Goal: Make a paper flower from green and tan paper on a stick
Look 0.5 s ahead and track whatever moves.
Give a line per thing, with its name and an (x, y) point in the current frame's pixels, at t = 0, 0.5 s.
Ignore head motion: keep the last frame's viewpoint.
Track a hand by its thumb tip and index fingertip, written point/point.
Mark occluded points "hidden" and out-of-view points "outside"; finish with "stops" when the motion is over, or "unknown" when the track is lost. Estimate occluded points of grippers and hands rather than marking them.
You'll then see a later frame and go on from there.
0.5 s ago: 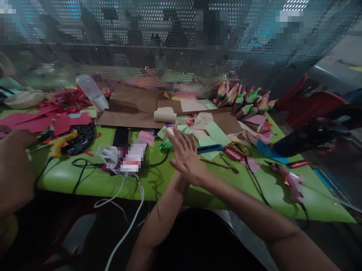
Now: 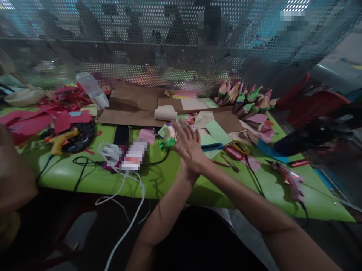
right hand: (169, 146)/(170, 124) (175, 131)/(176, 115)

